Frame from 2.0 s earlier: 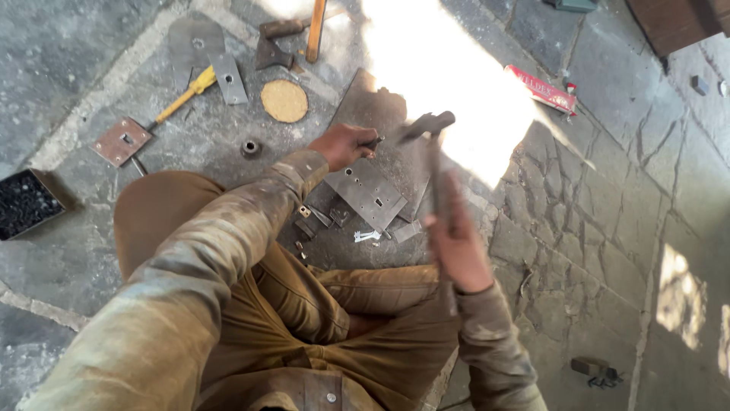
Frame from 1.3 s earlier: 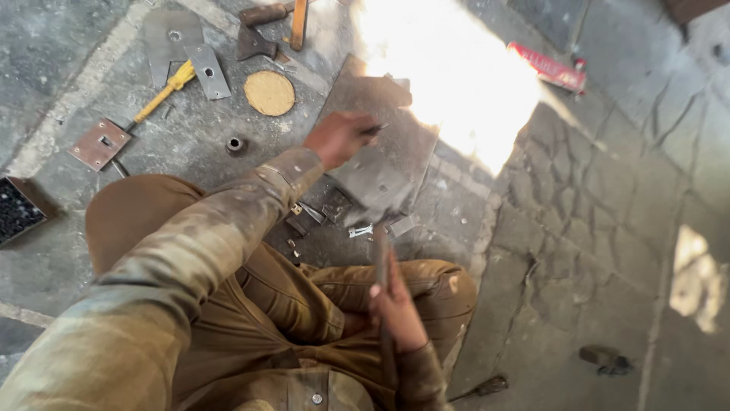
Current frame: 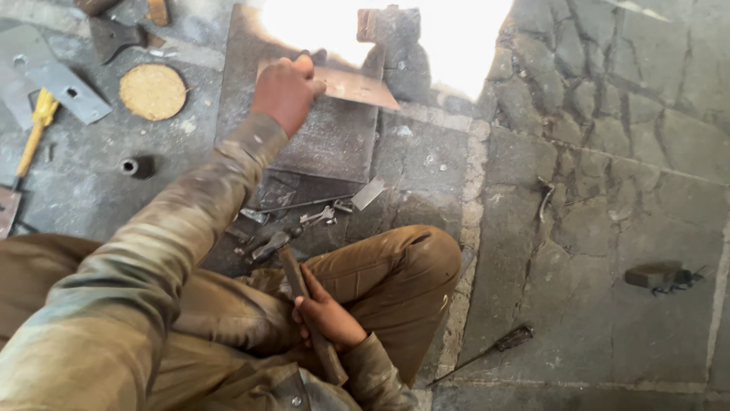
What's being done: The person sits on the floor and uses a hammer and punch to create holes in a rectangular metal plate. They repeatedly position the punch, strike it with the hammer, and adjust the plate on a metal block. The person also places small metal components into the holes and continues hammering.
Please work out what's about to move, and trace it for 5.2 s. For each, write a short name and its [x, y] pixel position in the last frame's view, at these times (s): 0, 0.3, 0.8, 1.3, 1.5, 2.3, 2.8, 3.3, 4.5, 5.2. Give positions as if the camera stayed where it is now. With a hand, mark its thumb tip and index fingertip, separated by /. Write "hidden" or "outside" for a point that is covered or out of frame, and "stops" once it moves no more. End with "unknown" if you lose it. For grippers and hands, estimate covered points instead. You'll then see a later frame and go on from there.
ball-peen hammer with dark wooden handle: [300, 291] [301, 289] [304, 297] [332, 274] [352, 258] [344, 134] [495, 120] [353, 141] [356, 114] [488, 64]
large rectangular metal plate with keyhole: [336, 86] [315, 102] [316, 110] [316, 110] [316, 110] [316, 110] [316, 110] [316, 110] [325, 87] [331, 93]
short steel punch: [306, 57] [298, 101] [285, 90] [271, 79] [286, 92] [294, 99] [314, 95] [318, 104] hidden hidden
left hand: [308, 98]/[317, 92] [285, 129]/[305, 119] [246, 202]/[252, 194] [283, 90]/[287, 83] [293, 94]/[294, 86] [299, 104]/[299, 94] [317, 100]/[315, 91] [317, 107]/[321, 100] [322, 130]/[305, 69] [320, 136]/[306, 68]
right hand: [299, 301]/[303, 267] [300, 298]/[301, 264] [302, 302]/[305, 267] [319, 301]/[335, 264] [335, 284]/[347, 265] [339, 178]/[363, 133] [405, 173]/[458, 141] [345, 179]/[366, 139] [352, 153]/[369, 112] [412, 143]/[447, 105]

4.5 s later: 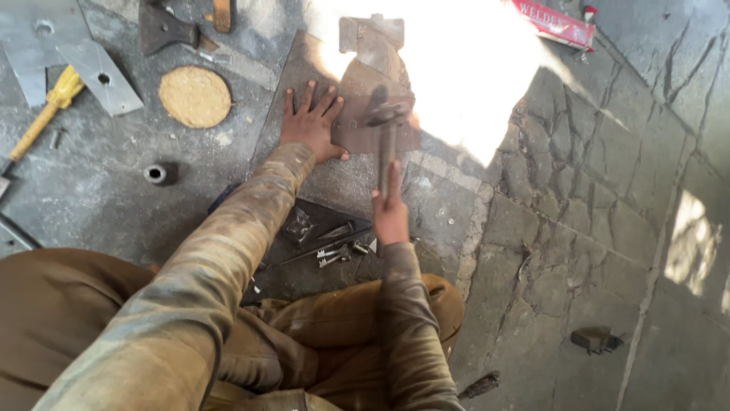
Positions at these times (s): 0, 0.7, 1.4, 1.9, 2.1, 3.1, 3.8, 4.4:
ball-peen hammer with dark wooden handle: [387, 154] [550, 166] [362, 163] [415, 220] [423, 216] [379, 167] [351, 167] [355, 226]
large rectangular metal plate with keyhole: [365, 123] [368, 131] [367, 127] [376, 122] [364, 134] [361, 141] [359, 140] [354, 148]
left hand: [347, 160]/[341, 97] [343, 165]/[342, 95] [342, 163]/[339, 89] [330, 113]/[340, 107] [323, 157]/[331, 124] [330, 167]/[337, 96] [331, 167]/[334, 94] [309, 159]/[345, 109]
right hand: [376, 189]/[400, 155] [463, 209]/[502, 184] [361, 197]/[387, 164] [376, 207]/[393, 189] [381, 222]/[410, 197] [372, 204]/[395, 172] [355, 202]/[375, 169] [349, 260]/[370, 220]

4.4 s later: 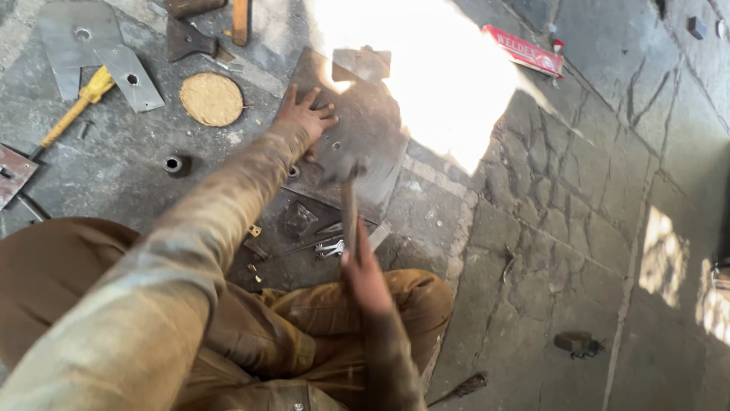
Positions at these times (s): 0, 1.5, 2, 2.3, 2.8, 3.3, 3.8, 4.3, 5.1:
ball-peen hammer with dark wooden handle: [350, 217] [296, 345] stops
large rectangular metal plate with keyhole: [348, 151] [357, 259] [366, 315] [378, 344] [411, 374] [387, 396] stops
small grey metal plate with round hole: [131, 79] [131, 79] [254, 193] [319, 254] [424, 351] [406, 403] stops
small dark rivet: hidden hidden hidden hidden hidden hidden hidden outside [342, 383]
left hand: [307, 165]/[339, 121] [327, 184]/[311, 153] [140, 83]/[89, 38] unknown
right hand: [345, 252]/[363, 216] [381, 273]/[380, 261] [375, 362]/[381, 338] [383, 393]/[379, 378] [450, 365]/[457, 345] [421, 345]/[427, 330] [366, 338]/[375, 314] [350, 347]/[347, 323] [360, 377]/[342, 376]

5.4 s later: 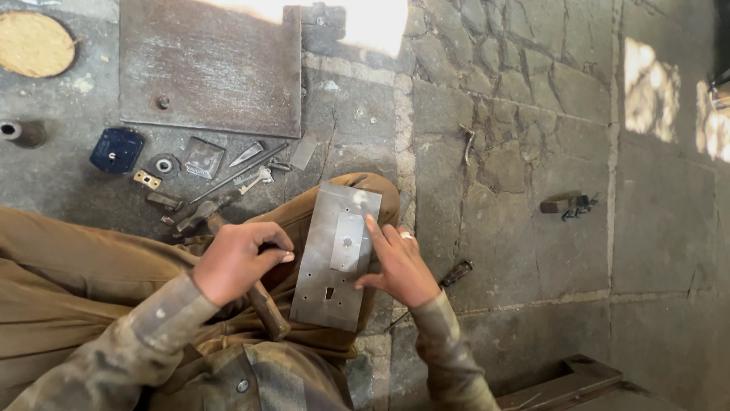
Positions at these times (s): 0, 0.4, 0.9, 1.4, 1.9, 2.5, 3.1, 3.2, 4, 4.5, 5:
small dark rivet: [292, 253] [329, 213] [349, 207] [353, 210] hidden hidden hidden hidden hidden hidden hidden
small dark rivet: hidden hidden hidden hidden [398, 243] [342, 263] [344, 261] [344, 262] [344, 259] hidden hidden
left hand: [290, 255]/[287, 243] [324, 221]/[326, 212] [348, 212]/[348, 205] [353, 214]/[351, 184] [335, 265]/[352, 203] [333, 265]/[351, 206] [338, 262]/[351, 206] [336, 262]/[352, 207] [337, 257]/[352, 205] [326, 224]/[318, 214] [344, 221]/[349, 200]
right hand: [358, 286]/[372, 217] [343, 274]/[361, 207] [343, 273]/[359, 205] [348, 275]/[361, 206] [402, 248]/[393, 236] [348, 264]/[350, 257] [347, 260]/[347, 257] [346, 260]/[347, 257] [346, 259]/[349, 250] [346, 264]/[353, 216] [354, 249]/[370, 200]

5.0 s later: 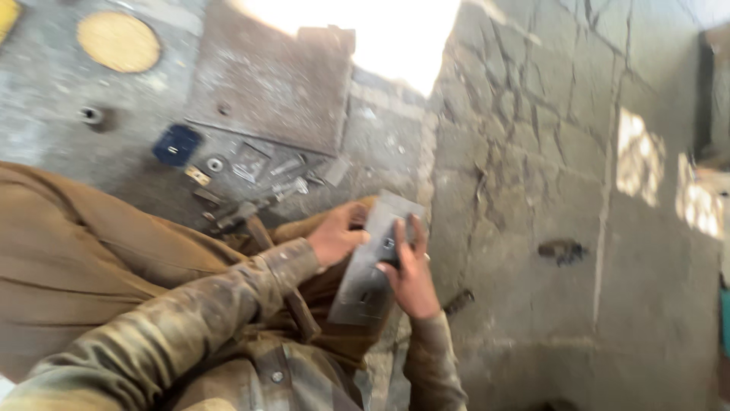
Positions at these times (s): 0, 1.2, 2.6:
large rectangular metal plate with keyhole: [374, 260] [331, 215] [308, 92]
left hand: [369, 236]/[375, 217] [328, 207]/[338, 154] [310, 124]/[313, 59]
right hand: [377, 262]/[398, 217] [337, 200]/[325, 187] [279, 292]/[289, 260]

